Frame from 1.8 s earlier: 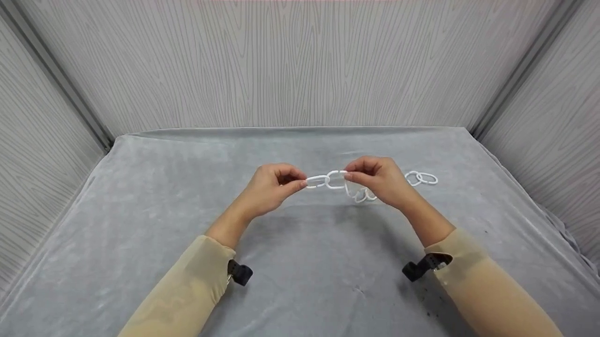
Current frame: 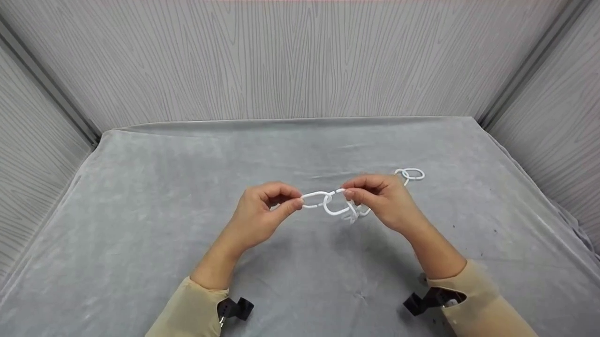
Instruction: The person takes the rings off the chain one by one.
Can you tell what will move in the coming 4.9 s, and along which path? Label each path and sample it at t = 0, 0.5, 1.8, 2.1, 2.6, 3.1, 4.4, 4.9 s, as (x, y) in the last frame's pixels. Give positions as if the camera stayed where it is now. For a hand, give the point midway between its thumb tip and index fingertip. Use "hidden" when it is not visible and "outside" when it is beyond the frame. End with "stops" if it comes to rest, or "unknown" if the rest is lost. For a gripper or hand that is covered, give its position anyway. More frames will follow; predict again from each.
white plastic ring: (315, 199) (314, 199) (326, 196) (328, 194) (329, 193) (328, 192) (327, 189) (327, 187)
left hand: (300, 199) (299, 198) (312, 189) (313, 188) (313, 187) stops

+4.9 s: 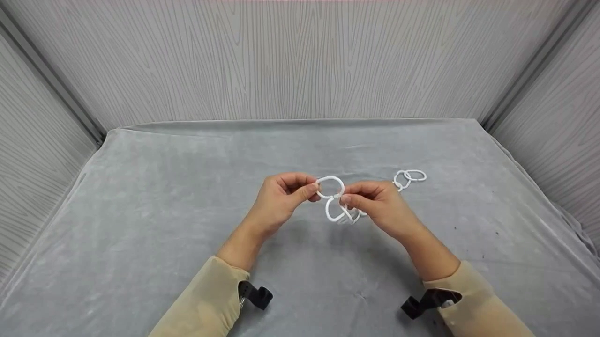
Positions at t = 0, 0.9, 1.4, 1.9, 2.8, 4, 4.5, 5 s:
white plastic ring: (329, 187) (298, 166) (270, 176) (257, 184) (257, 189) stops
left hand: (316, 182) (284, 164) (257, 171) (245, 178) (246, 182) (245, 174) (271, 164) (294, 166)

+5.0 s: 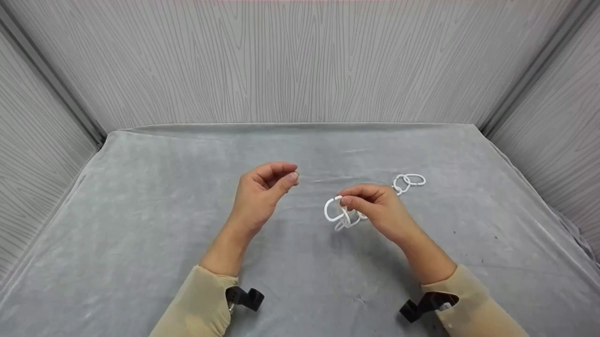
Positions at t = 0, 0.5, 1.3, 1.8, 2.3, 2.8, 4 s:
white plastic ring: (336, 209) (336, 204) (338, 198) stops
left hand: (295, 170) (314, 185) (327, 196) (325, 196) (323, 193) stops
right hand: (337, 196) (338, 190) (341, 185) (340, 186) (348, 180) (347, 185) (342, 199)

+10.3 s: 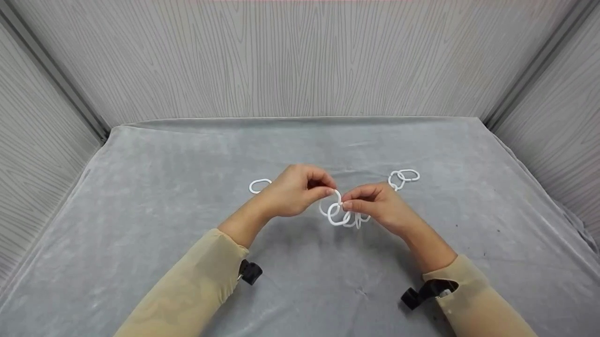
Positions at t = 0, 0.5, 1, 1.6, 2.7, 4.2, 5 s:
white plastic ring: (330, 202) (329, 202) (309, 185) (279, 187) (282, 202) stops
left hand: (331, 189) (329, 188) (306, 170) (273, 173) (277, 188) (286, 170) (315, 190)

